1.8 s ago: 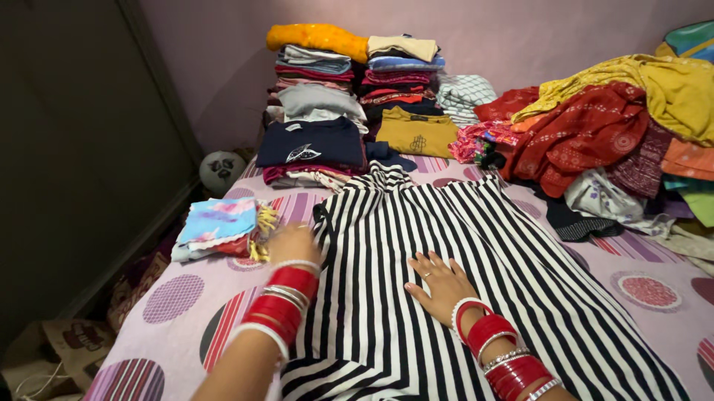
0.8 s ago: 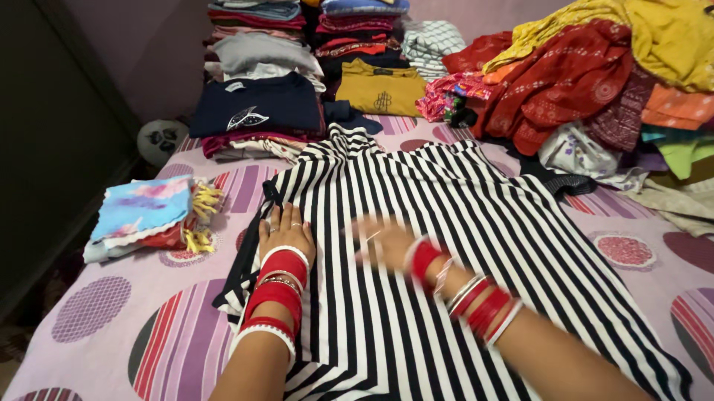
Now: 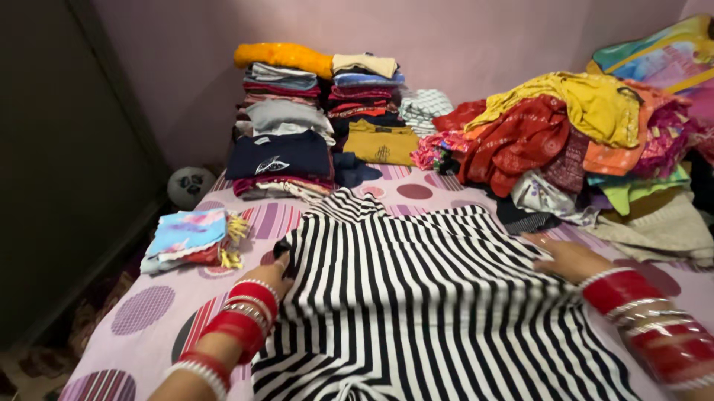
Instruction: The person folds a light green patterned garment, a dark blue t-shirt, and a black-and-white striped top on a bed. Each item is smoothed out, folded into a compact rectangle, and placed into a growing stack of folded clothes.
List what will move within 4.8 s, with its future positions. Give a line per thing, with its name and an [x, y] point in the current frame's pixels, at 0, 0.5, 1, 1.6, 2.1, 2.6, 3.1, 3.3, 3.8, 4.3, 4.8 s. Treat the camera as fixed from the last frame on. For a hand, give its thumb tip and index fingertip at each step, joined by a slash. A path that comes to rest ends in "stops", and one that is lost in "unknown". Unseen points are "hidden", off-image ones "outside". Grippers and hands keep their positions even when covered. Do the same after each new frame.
black-and-white striped top: [418, 299] [410, 320] [401, 303] [410, 310] [420, 311] [417, 309] [410, 306] [406, 303] [407, 302] [406, 304] [418, 318]
left hand: [292, 285]/[286, 259] [300, 247]/[280, 257] [288, 261]/[280, 258] [308, 229]/[289, 233] [349, 245]/[348, 240] [345, 264]/[324, 242] [369, 272]/[359, 253] [371, 271]/[359, 251] [372, 269]/[357, 247] [362, 260]/[346, 240] [335, 268]/[337, 253]
right hand: [531, 271]/[523, 239] [501, 234]/[508, 230] [499, 222]/[511, 222] [410, 268]/[420, 274] [403, 285]/[404, 283] [484, 252]/[492, 238] [369, 228]/[379, 223] [364, 210]/[372, 203] [336, 224]/[327, 211] [333, 237]/[326, 219] [428, 264]/[444, 243]

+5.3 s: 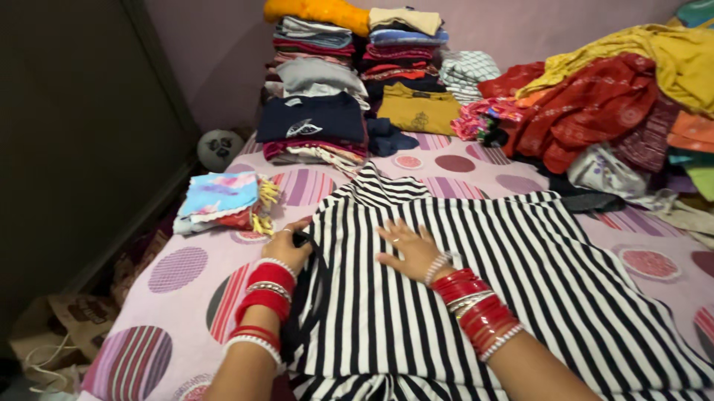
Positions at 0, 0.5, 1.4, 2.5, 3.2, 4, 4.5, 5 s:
black-and-white striped top: [463, 284] [464, 275] [449, 293] [464, 336] [463, 78] [435, 201] [454, 201] [451, 234]
left hand: [306, 248]/[300, 226] [296, 239]/[305, 230] [334, 226]/[319, 210] [338, 345]/[327, 311] [339, 81]/[327, 63] [349, 244]/[328, 242] [335, 267]/[337, 230] [353, 302]/[358, 284]
right hand: [380, 254]/[381, 227] [355, 265]/[344, 239] [559, 222]/[587, 214] [600, 361]/[601, 304] [565, 94]/[572, 79] [574, 232]/[557, 208] [603, 267]/[587, 254] [639, 312]/[620, 294]

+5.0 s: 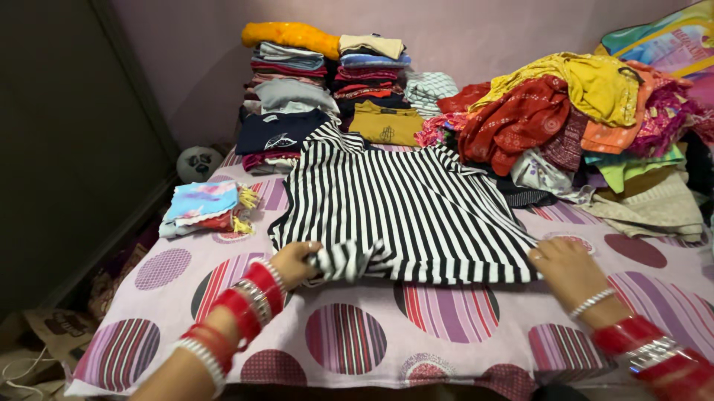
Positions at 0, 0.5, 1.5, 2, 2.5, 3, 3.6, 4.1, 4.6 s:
black-and-white striped top: [396, 212] [400, 225] stops
left hand: [321, 277]/[326, 263] [285, 262]/[282, 261] [299, 237]/[301, 216] [336, 225]/[316, 207] [333, 232]/[319, 213] [334, 231]/[317, 211] [427, 302]/[416, 274] [444, 327]/[435, 280] [451, 311]/[434, 285]
right hand: [545, 269]/[533, 257] [494, 263]/[495, 258] [333, 282]/[336, 252] [530, 229]/[545, 215] [351, 234]/[357, 215] [489, 217]/[501, 204] [486, 294]/[492, 292] [481, 302]/[488, 302] [480, 311]/[485, 305]

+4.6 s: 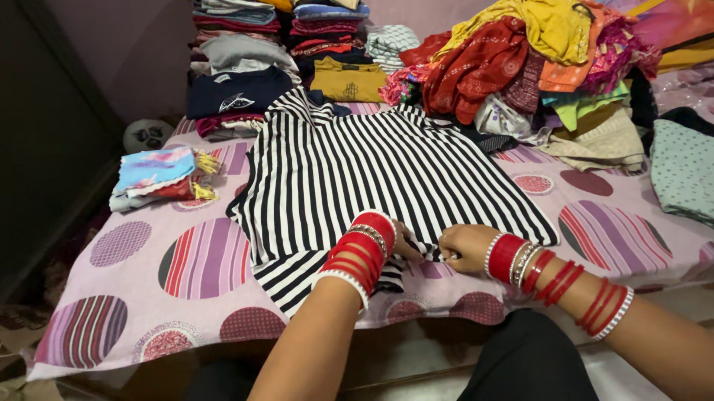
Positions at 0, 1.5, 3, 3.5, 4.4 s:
black-and-white striped top: [368, 187] [367, 197] [370, 201] [370, 195] [370, 195]
left hand: [420, 266]/[403, 245] [261, 282]/[294, 260] [228, 227]/[219, 234] [332, 237]/[326, 241] [289, 220]/[262, 200]
right hand: [448, 263]/[452, 258] [551, 229]/[515, 214] [506, 204]/[518, 191] [386, 243]/[376, 230] [345, 253]/[329, 243]

